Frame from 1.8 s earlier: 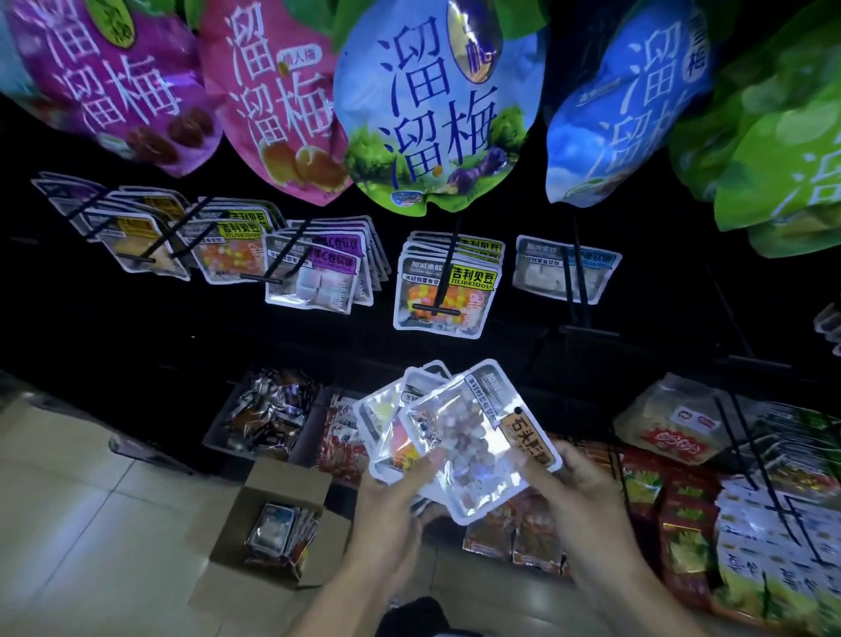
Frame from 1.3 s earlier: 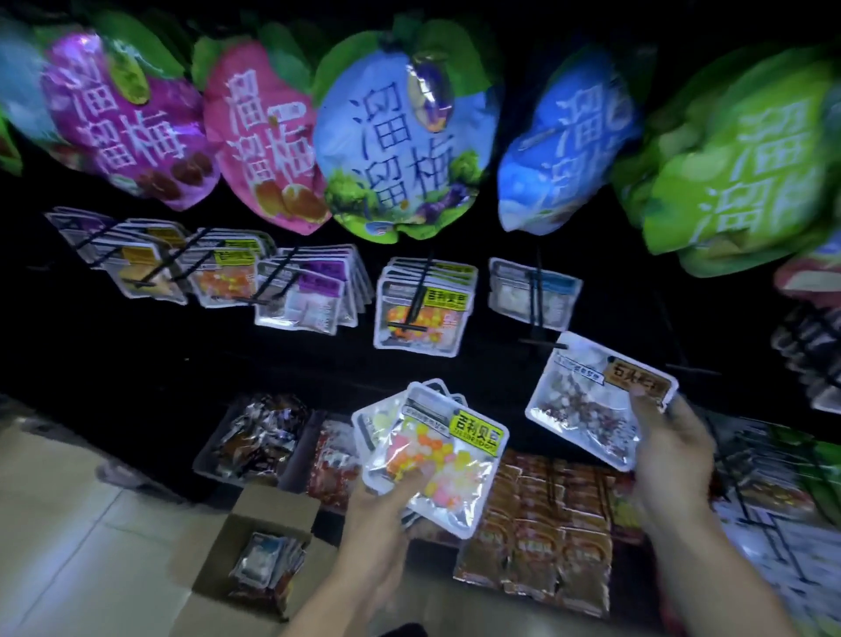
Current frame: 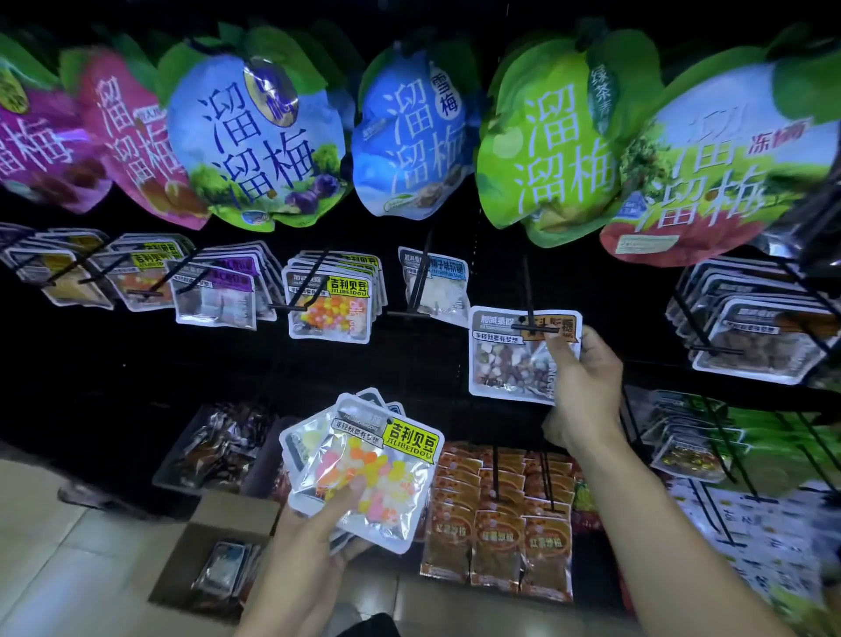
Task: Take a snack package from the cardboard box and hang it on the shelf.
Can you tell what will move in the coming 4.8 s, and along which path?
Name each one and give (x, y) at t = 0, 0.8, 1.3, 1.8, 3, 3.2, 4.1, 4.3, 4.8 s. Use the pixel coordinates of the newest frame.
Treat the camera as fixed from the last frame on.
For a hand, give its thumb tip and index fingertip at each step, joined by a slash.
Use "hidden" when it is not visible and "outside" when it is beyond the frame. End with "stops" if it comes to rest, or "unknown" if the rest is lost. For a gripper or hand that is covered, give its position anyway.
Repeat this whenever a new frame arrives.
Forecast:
brown-label stone candy pack: (523, 355) (518, 299) stops
yellow-label jelly bean pack: (369, 472) (348, 469) (349, 448) (320, 349) (348, 317) stops
blue-label milk tablet pack: (306, 443) (279, 444) (274, 429) (236, 414) (223, 395) (220, 396) (266, 378) (239, 388) (314, 401)
blue-label milk tablet pack: hidden hidden hidden hidden hidden hidden (177, 430) (158, 448) (247, 445)
left hand: (367, 489)/(351, 452) (342, 488)/(334, 460) (331, 466)/(325, 444) (242, 427)/(240, 412) (214, 402)/(224, 392) (206, 407)/(221, 397) (170, 410)/(184, 403) (148, 430)/(153, 420) (248, 433)/(253, 428)
right hand: (549, 331)/(541, 330) (542, 330)/(557, 323) (357, 457)/(371, 450) (322, 339)/(316, 327) (349, 306)/(343, 309) (350, 336)/(363, 331) (280, 378)/(279, 375) (250, 370)/(256, 376) (312, 411)/(326, 385)

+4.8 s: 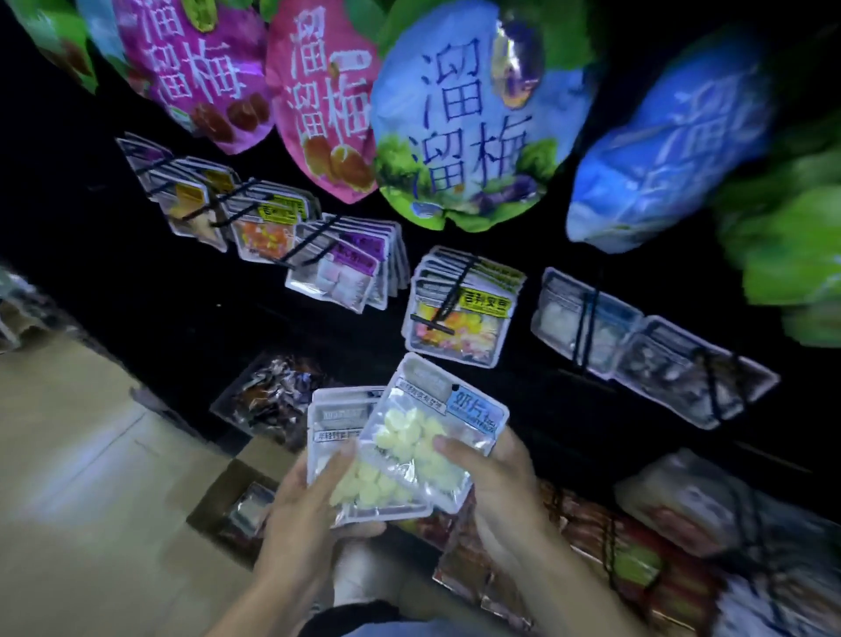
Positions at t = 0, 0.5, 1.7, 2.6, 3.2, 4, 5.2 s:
blue-label milk tablet pack: (431, 431) (528, 461) (64, 427) (151, 332) (151, 321) (165, 308) (182, 274)
blue-label milk tablet pack: (352, 460) (443, 456) outside (62, 374) outside (34, 331) (102, 328)
left hand: (358, 450)/(359, 440) (490, 478)/(470, 446) (34, 465)/(22, 451) (60, 375)/(55, 370) outside (28, 329)/(40, 326) (86, 306)/(103, 308)
right hand: (430, 446)/(443, 412) (522, 480)/(543, 436) (67, 381)/(87, 391) (164, 321)/(170, 321) (167, 317)/(174, 316) (186, 311)/(186, 312) (133, 324)/(145, 320)

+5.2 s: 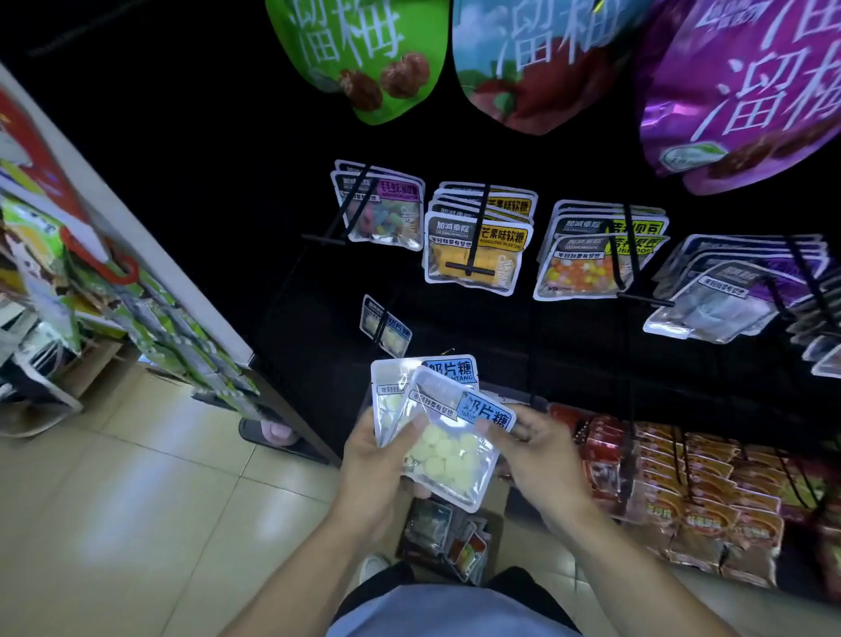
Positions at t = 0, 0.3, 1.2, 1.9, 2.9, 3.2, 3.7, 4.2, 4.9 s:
blue-label milk tablet pack: (448, 437) (514, 376) (379, 374) (374, 376) (384, 363) (395, 336) (386, 328) stops
blue-label milk tablet pack: (399, 389) (391, 432) (314, 481) (332, 435) (342, 423) (345, 433) (365, 428) (416, 426) (383, 385)
left hand: (423, 415)/(420, 407) (365, 432)/(377, 420) (283, 481)/(297, 467) (304, 430)/(318, 419) (322, 416)/(334, 405) (320, 425)/(335, 415) (340, 423)/(353, 412) (390, 435)/(396, 432) (314, 574)/(310, 561)
right hand: (478, 422)/(479, 411) (552, 374)/(550, 373) (391, 358)/(387, 348) (387, 361)/(382, 360) (401, 353)/(392, 349) (416, 320)/(409, 314) (404, 331)/(402, 338) (427, 385)/(430, 388) (399, 365)/(396, 364)

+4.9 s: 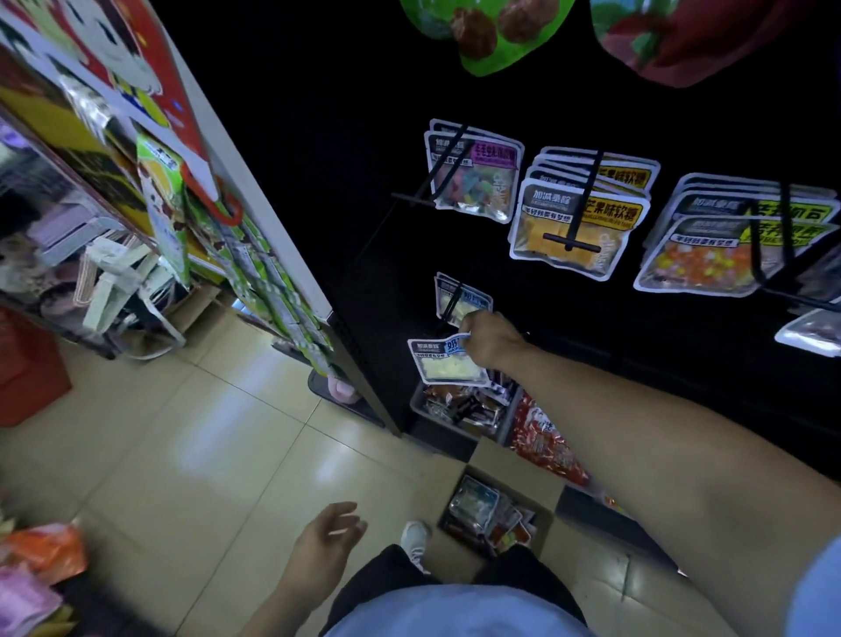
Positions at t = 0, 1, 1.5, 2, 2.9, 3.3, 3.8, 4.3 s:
blue-label milk tablet pack: (448, 360) (450, 344) (456, 305) stops
blue-label white coconut candy pack: (474, 504) (474, 504) (474, 504) (474, 504) (474, 504) (474, 504) (473, 504) (494, 520)
left hand: (364, 526)/(361, 514) (369, 500)/(368, 488) (372, 508)/(373, 494) (423, 524)/(427, 513) (473, 583)/(467, 544) (468, 555)/(459, 493) (464, 550)/(454, 493) (469, 547)/(453, 493)
right hand: (467, 342)/(464, 340) (463, 330)/(458, 324) (489, 311)/(482, 298) (543, 317)/(531, 302) (507, 555)/(514, 543) (481, 509)/(506, 504) (463, 504)/(478, 504) (489, 531)/(497, 529)

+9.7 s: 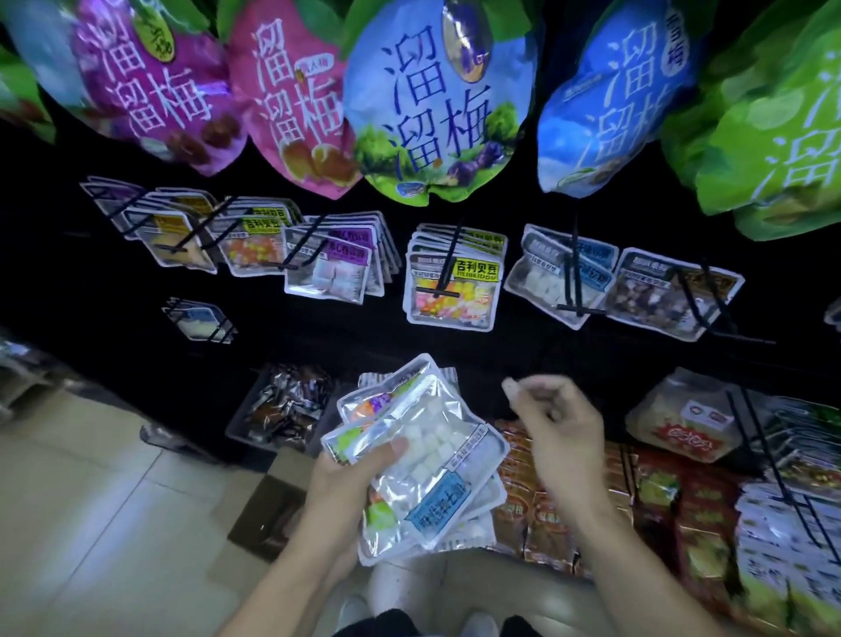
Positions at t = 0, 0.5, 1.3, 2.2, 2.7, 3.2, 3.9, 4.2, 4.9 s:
blue-label white coconut candy pack: (428, 454) (375, 420) (412, 457) (554, 372) (568, 353) (571, 351) (568, 330) (567, 293) (538, 293)
bunch of colorful candy packs: (373, 462) (333, 460) (379, 457) (439, 472) (441, 485) (444, 485) (436, 471) (433, 466) (353, 496)
left hand: (408, 455)/(402, 434) (352, 428)/(358, 418) (424, 460)/(384, 446) (443, 446)/(403, 465) (443, 465)/(424, 453) (451, 458)/(412, 454) (434, 448)/(399, 443) (434, 446)/(408, 435) (364, 469)/(338, 456)
right hand: (508, 386)/(519, 391) (438, 419)/(471, 396) (468, 409)/(492, 393) (582, 337)/(592, 341) (601, 325)/(613, 336) (607, 320)/(620, 327) (608, 310)/(624, 315) (607, 286)/(620, 287) (352, 518)/(364, 452)

